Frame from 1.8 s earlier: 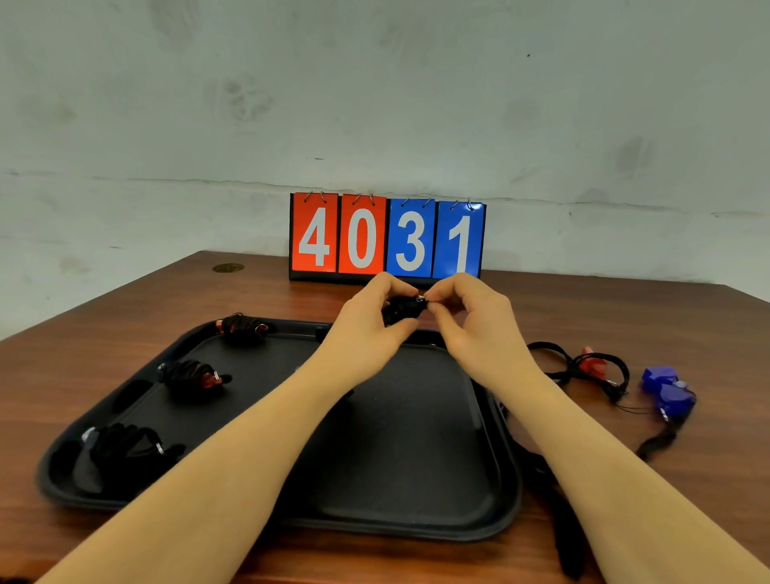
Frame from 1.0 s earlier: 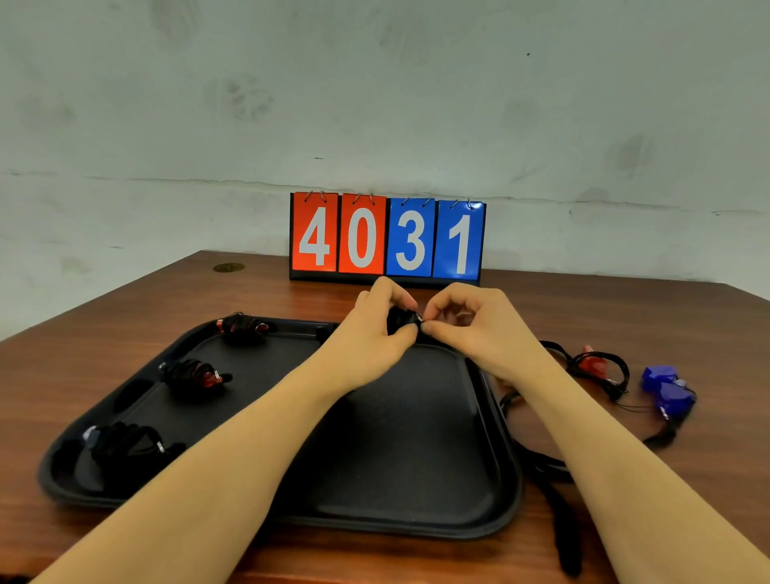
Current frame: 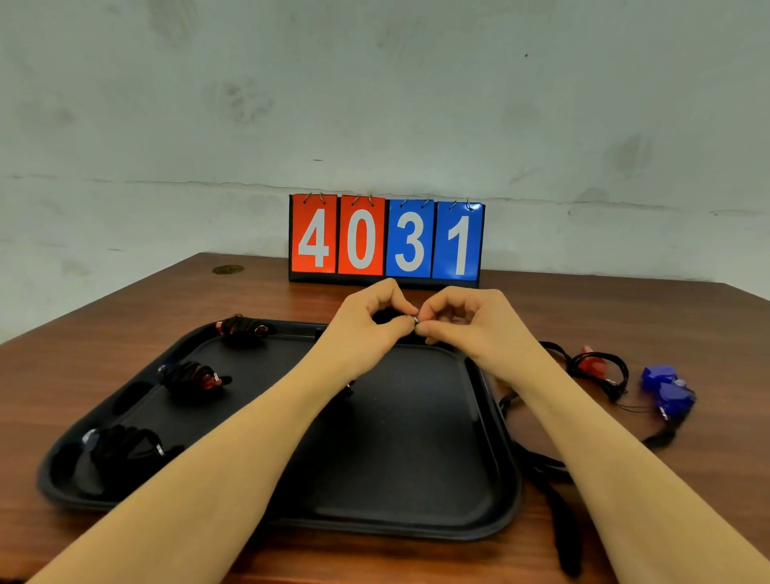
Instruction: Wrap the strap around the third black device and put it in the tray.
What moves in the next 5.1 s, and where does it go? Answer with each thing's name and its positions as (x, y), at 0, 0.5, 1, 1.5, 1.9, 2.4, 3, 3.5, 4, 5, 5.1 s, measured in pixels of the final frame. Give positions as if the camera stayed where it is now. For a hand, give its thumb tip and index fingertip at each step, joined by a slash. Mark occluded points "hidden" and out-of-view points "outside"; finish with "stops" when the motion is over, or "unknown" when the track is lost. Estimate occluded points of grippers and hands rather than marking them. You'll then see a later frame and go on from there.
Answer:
black whistle with black strap: (395, 317) (411, 324) (404, 316) (396, 312) (399, 315) (407, 315) (407, 318) (400, 308) (392, 282) (289, 448) (284, 463)
left hand: (417, 314)/(418, 312) (431, 339)/(432, 307) (425, 323)/(417, 295) (419, 320)/(401, 283) (418, 324)/(413, 298) (421, 326)/(416, 292) (425, 326)/(428, 302) (422, 315)/(424, 294) (415, 288)/(412, 270) (299, 462)/(293, 421) (295, 470)/(290, 432)
right hand: (416, 326)/(416, 319) (425, 331)/(432, 323) (423, 319)/(424, 313) (417, 313)/(411, 304) (420, 314)/(414, 304) (420, 316)/(421, 307) (423, 315)/(427, 312) (419, 302)/(422, 302) (417, 274)/(415, 274) (322, 433)/(320, 427) (317, 444)/(313, 448)

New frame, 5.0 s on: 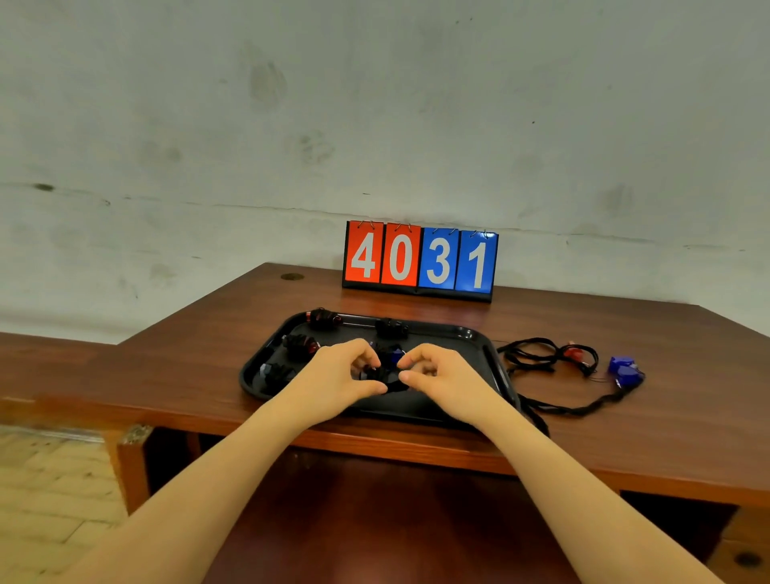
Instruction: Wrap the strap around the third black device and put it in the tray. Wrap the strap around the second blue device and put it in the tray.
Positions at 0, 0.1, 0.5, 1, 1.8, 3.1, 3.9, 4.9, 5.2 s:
blue whistle with black strap: (628, 377) (628, 377) (628, 377) (628, 377) (628, 375) (590, 362) (498, 335) (427, 307) (432, 316)
left hand: (389, 383)/(383, 362) (386, 388)/(381, 369) (388, 382)/(382, 353) (459, 356)/(462, 354) (540, 353)/(539, 338) (447, 289)/(455, 287) (471, 287)/(468, 293) (450, 310)/(452, 295) (448, 286)/(448, 290)
right hand: (399, 371)/(397, 369) (395, 378)/(392, 381) (402, 373)/(392, 373) (492, 355)/(480, 358) (549, 342)/(544, 338) (509, 314)/(488, 304) (501, 280)/(494, 269) (472, 297)/(473, 297) (485, 285)/(483, 285)

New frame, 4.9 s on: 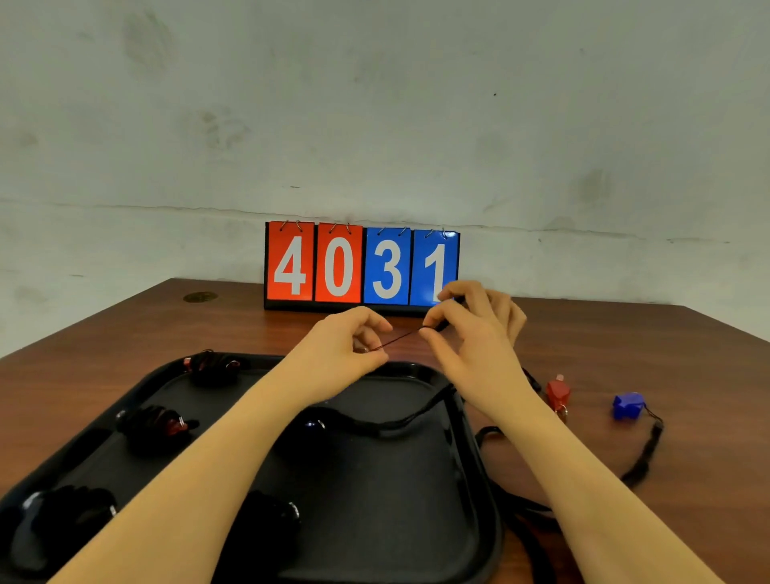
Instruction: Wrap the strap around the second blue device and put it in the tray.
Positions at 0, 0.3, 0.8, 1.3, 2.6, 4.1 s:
blue whistle with black strap: (360, 346) (365, 361) (367, 291) (367, 289) (377, 302) (404, 316)
left hand: (391, 350)/(395, 327) (386, 316)/(387, 321) (395, 287)/(390, 286) (380, 308)/(376, 255) (362, 308)/(361, 293) (381, 331)/(381, 313)
right hand: (423, 328)/(425, 328) (440, 310)/(438, 311) (453, 267)/(453, 268) (447, 286)/(449, 289) (363, 347)/(359, 342) (402, 320)/(396, 316)

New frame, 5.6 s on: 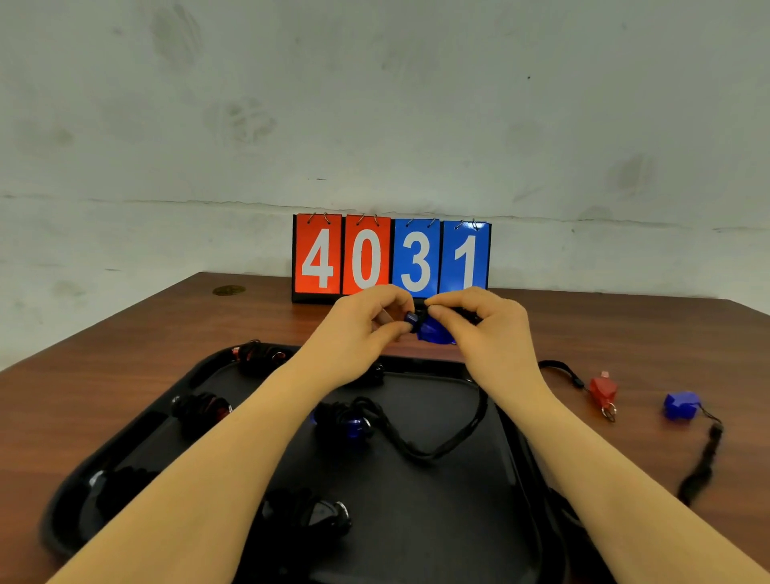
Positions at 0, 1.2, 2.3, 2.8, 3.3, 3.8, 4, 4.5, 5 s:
blue whistle with black strap: (433, 328) (418, 295) (432, 329) (444, 322) (422, 296) (401, 303) (401, 308) (421, 322) (426, 334)
left hand: (410, 322)/(419, 311) (396, 300)/(399, 290) (408, 325)/(416, 316) (419, 323)/(427, 310) (401, 299)/(402, 292) (381, 303)/(383, 297) (384, 306)/(388, 296) (402, 318)/(407, 310) (405, 327)/(412, 316)
right hand: (434, 305)/(426, 297) (411, 324)/(407, 328) (445, 300)/(436, 299) (446, 302)/(443, 302) (418, 318)/(411, 325) (406, 327)/(398, 331) (419, 324)/(415, 317) (436, 304)/(427, 299) (435, 310)/(429, 311)

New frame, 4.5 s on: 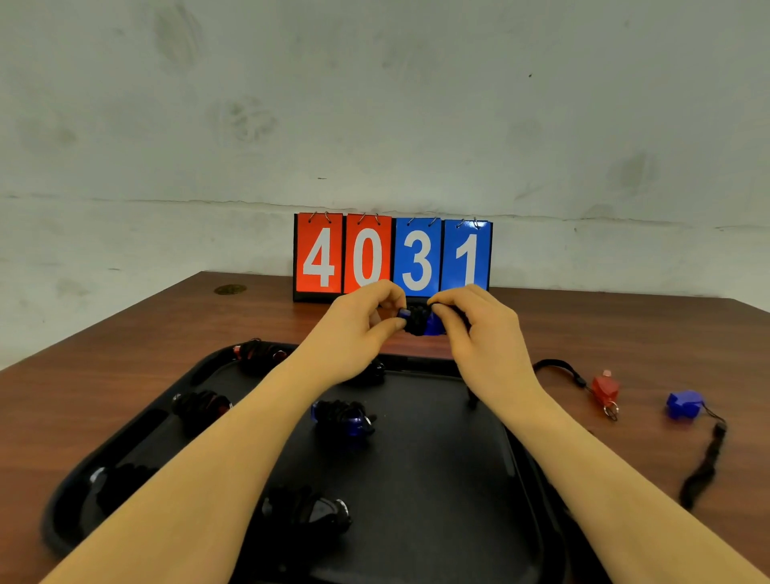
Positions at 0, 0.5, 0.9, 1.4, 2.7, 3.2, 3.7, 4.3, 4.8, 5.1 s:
blue whistle with black strap: (422, 320) (427, 333) (438, 320) (416, 297) (420, 320) (435, 321) (420, 289) (423, 297) (414, 303) (412, 303)
left hand: (404, 316)/(408, 308) (406, 325)/(413, 314) (413, 319)/(420, 307) (394, 300)/(397, 291) (400, 316)/(406, 307) (412, 319)/(419, 310) (401, 298)/(405, 285) (417, 291)/(400, 299) (421, 316)/(421, 286) (423, 315)/(420, 288)
right hand: (437, 302)/(428, 297) (437, 308)/(430, 309) (444, 299)/(441, 304) (416, 318)/(408, 329) (432, 308)/(425, 298) (446, 296)/(444, 297) (436, 300)/(429, 298) (430, 300)/(423, 303) (429, 306)/(430, 306) (428, 306)/(435, 309)

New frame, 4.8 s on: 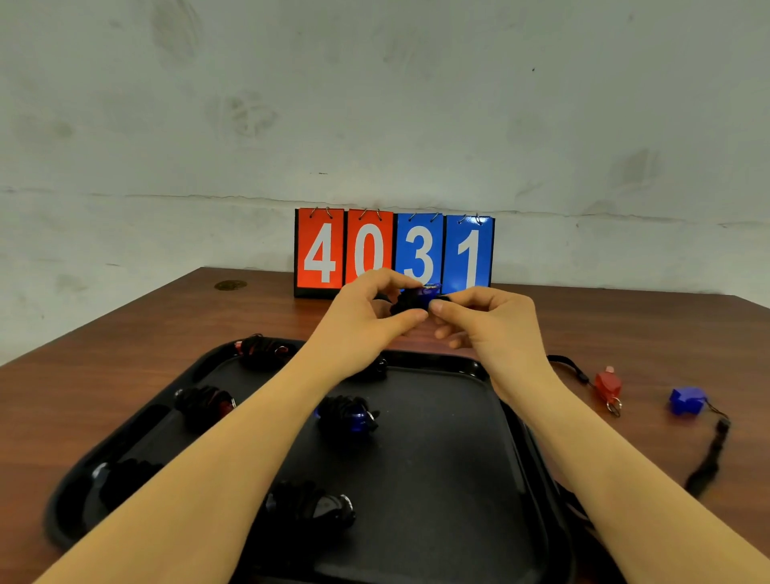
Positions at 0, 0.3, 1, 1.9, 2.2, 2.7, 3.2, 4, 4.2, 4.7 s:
blue whistle with black strap: (417, 299) (415, 298) (414, 298) (413, 312) (408, 318) (404, 315) (401, 322) (401, 320) (405, 323) (413, 331)
left hand: (424, 312)/(424, 281) (426, 310)/(423, 283) (420, 307)/(425, 272) (414, 304)/(421, 296) (412, 311)/(418, 303) (418, 310)/(419, 307) (419, 323)/(424, 323) (422, 318)/(423, 304) (420, 319)/(420, 304) (422, 347)/(429, 310)
right hand: (432, 302)/(433, 302) (432, 301)/(438, 304) (431, 301)/(436, 294) (426, 313)/(425, 303) (419, 320)/(417, 311) (421, 322)/(421, 313) (419, 337)/(419, 329) (425, 323)/(419, 321) (423, 328)/(421, 323) (429, 334)/(436, 327)

